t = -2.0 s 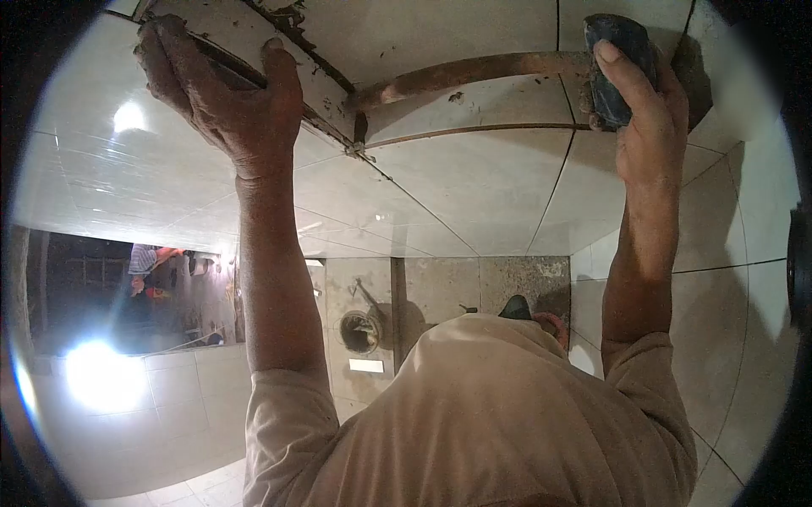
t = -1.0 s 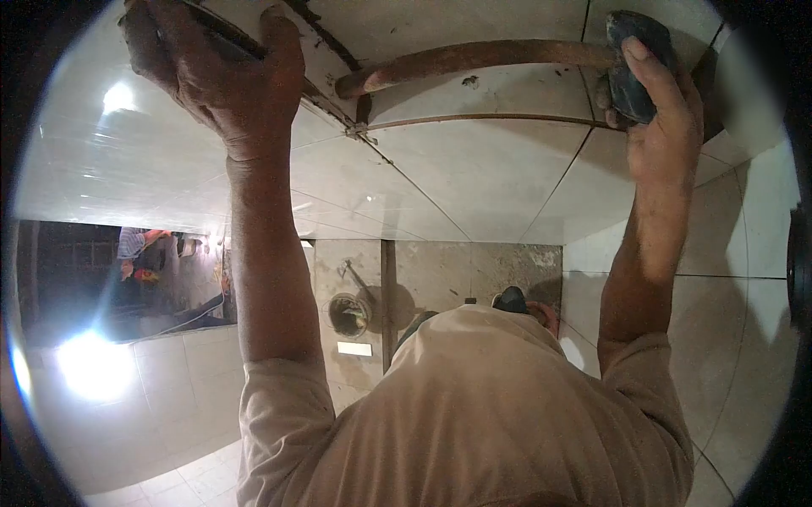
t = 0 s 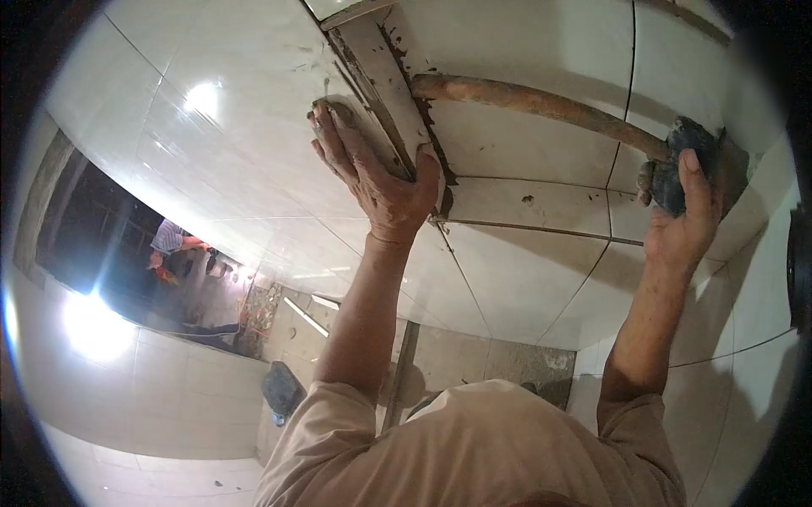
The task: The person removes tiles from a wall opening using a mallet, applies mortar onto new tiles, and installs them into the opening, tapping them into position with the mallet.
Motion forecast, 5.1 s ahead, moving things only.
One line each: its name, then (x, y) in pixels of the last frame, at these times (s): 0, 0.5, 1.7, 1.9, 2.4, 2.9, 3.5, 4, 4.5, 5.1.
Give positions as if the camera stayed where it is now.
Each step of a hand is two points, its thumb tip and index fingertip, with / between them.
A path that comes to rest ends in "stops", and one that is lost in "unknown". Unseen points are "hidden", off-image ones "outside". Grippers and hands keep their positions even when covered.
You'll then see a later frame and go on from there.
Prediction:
black rubber mallet with wooden handle: (667, 156) (656, 141) (648, 204) (632, 201) (662, 178) (653, 162) (644, 217) (656, 238) (445, 287) (375, 359)
left hand: (417, 152)/(339, 113) (417, 151)/(339, 110) (439, 152)/(361, 102) (431, 150)/(361, 103) (413, 153)/(325, 116) (409, 155)/(327, 116) (403, 134)/(266, 81) (375, 181)/(249, 112) (411, 339)/(409, 324) (371, 402)/(365, 401)
right hand: (688, 159)/(688, 141) (685, 152)/(681, 133) (656, 204)/(667, 190) (645, 194)/(653, 183) (685, 175)/(677, 160) (671, 157)/(662, 142) (658, 210)/(663, 196) (673, 241)/(679, 215) (434, 248)/(418, 174) (450, 95)/(350, 96)

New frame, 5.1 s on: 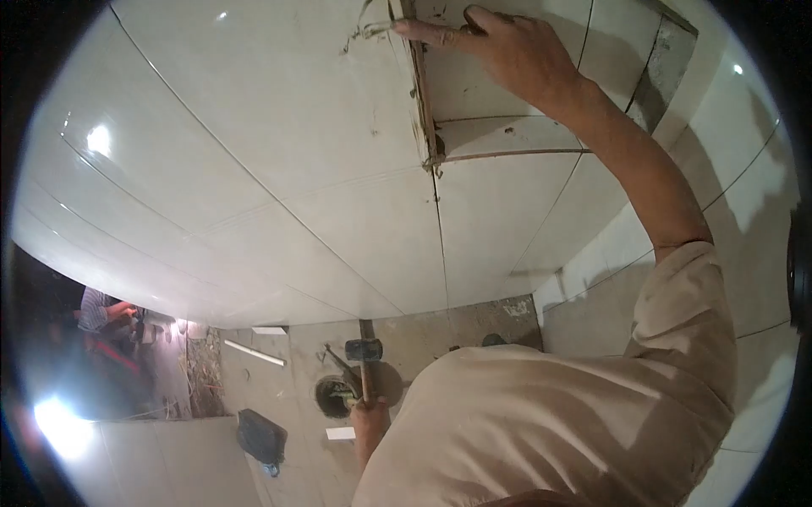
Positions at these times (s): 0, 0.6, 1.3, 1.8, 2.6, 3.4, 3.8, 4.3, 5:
black rubber mallet with wooden handle: (364, 355) (371, 369) (352, 384) (357, 379) (357, 376) (335, 398) (336, 395) (350, 413) (409, 440)
left hand: (380, 401)/(371, 404) (386, 409)/(379, 413) (368, 420)/(363, 417) (370, 416)/(365, 416) (367, 413)/(363, 413) (344, 432)/(342, 430) (342, 431)/(340, 428) (373, 434)/(377, 441) (424, 438)/(433, 436)
right hand: (479, 31)/(401, 16) (479, 149)/(428, 161) (467, 134)/(465, 126) (474, 124)/(481, 108) (467, 160)/(449, 143) (417, 199)/(446, 163) (336, 267)/(334, 253) (321, 305)/(313, 319) (350, 383)/(340, 383)

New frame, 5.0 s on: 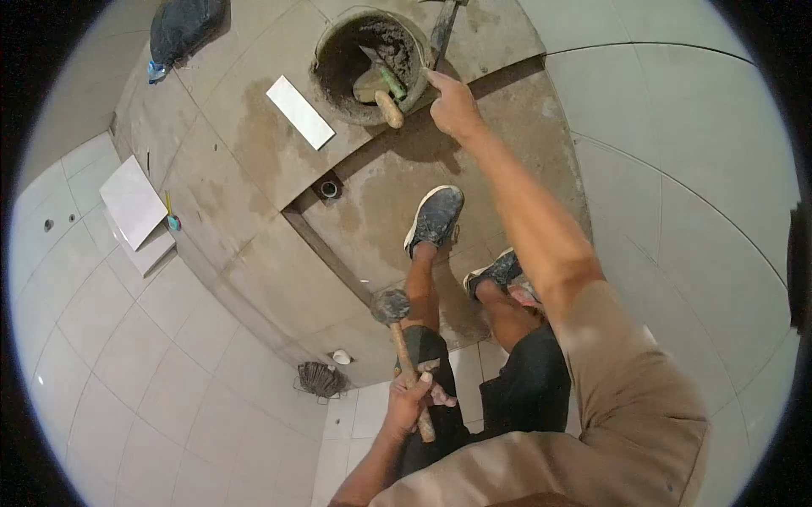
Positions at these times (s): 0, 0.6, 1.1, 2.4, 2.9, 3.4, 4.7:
black rubber mallet with wooden handle: (393, 316) (427, 320) (721, 483) outside outside outside (667, 505)
left hand: (430, 374)/(437, 371) (458, 387)/(455, 379) outside unknown
right hand: (441, 97)/(423, 69) (540, 266)/(537, 262) outside outside outside outside outside

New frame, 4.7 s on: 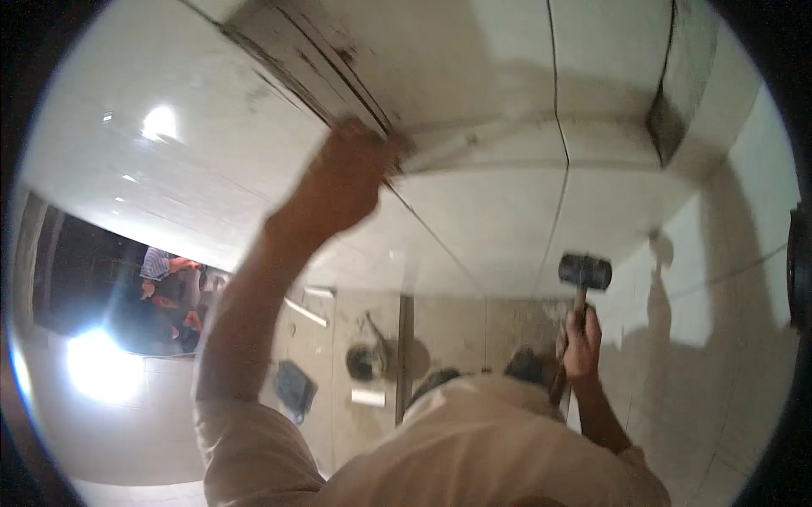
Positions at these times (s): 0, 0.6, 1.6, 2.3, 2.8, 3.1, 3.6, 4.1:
black rubber mallet with wooden handle: (584, 279) (510, 279) (396, 339) (375, 323) stops
white rectangular tile strip: (368, 398) (368, 398) (368, 398) (363, 395) (358, 400) (361, 396) (350, 389) (360, 385)
left hand: (349, 172)/(398, 152) (300, 309)/(294, 288) (388, 408)/(381, 397) (377, 393)/(374, 404) (367, 397)/(374, 401) (372, 393)/(377, 401) (363, 385)/(350, 389) (355, 375)/(342, 370)
right hand: (572, 312)/(567, 311) (509, 315)/(508, 307) (401, 348)/(410, 338) (416, 349)/(422, 341) (442, 374)/(450, 370) (461, 368)/(467, 365) (403, 314)/(405, 306) (329, 297)/(333, 294)

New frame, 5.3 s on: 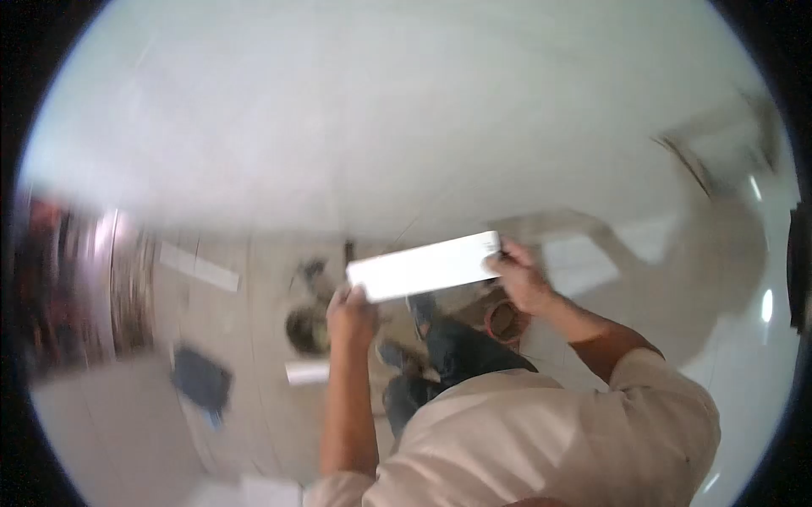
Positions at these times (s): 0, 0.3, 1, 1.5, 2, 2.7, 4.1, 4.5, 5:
white tile strip with terracotta back: (424, 266) (630, 240) (740, 173) (738, 163) (741, 165) (731, 156) (734, 147) stops
left hand: (360, 285)/(362, 279) (499, 265)/(494, 253) (527, 267)/(519, 266) (589, 236)/(574, 232) (705, 176)/(704, 157) (696, 169)/(700, 145) (697, 172)/(702, 138) (694, 173)/(701, 138) (698, 167)/(703, 140)
right hand: (487, 252)/(481, 247) (642, 252)/(642, 234) (753, 169)/(755, 167) (744, 154)/(745, 158) (732, 159)/(736, 164) (721, 158)/(724, 163) (717, 156)/(719, 161) stops

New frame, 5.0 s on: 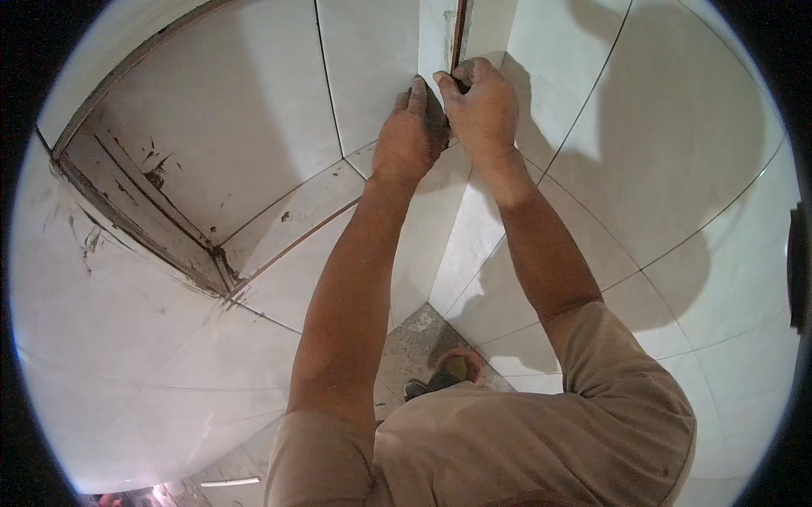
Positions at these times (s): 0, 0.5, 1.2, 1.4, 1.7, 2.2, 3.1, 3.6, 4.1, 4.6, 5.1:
white tile strip with terracotta back: (438, 41) (443, 44) (304, 409) (314, 477) (356, 500) (371, 488) (371, 487) (370, 489) (373, 490) (368, 493) (356, 496)
green-handled trowel: hidden hidden hidden hidden (305, 497) (313, 491) (300, 448) (304, 473) stops
wooden-handled trowel: hidden hidden (331, 478) (331, 478) (331, 478) (331, 478) (331, 478) (330, 481) (306, 472) (313, 475) (319, 474)
left hand: (445, 126)/(418, 81) (424, 135)/(416, 89) (327, 443)/(305, 408) (317, 479)/(322, 460) (347, 497)/(354, 491) (363, 487)/(368, 481) (364, 486)/(369, 482) (362, 489)/(367, 484) (366, 490)/(370, 485) (360, 492)/(364, 487) (348, 495)/(352, 490)
right hand: (438, 79)/(459, 78) (442, 84)/(462, 79) (341, 423)/(335, 416) (325, 483)/(322, 479) (314, 487)/(314, 483) (325, 486)/(323, 481) (301, 450)/(299, 443) (331, 488)/(330, 483) (315, 481)/(311, 477) (319, 481)/(318, 477) (321, 484)/(321, 478)

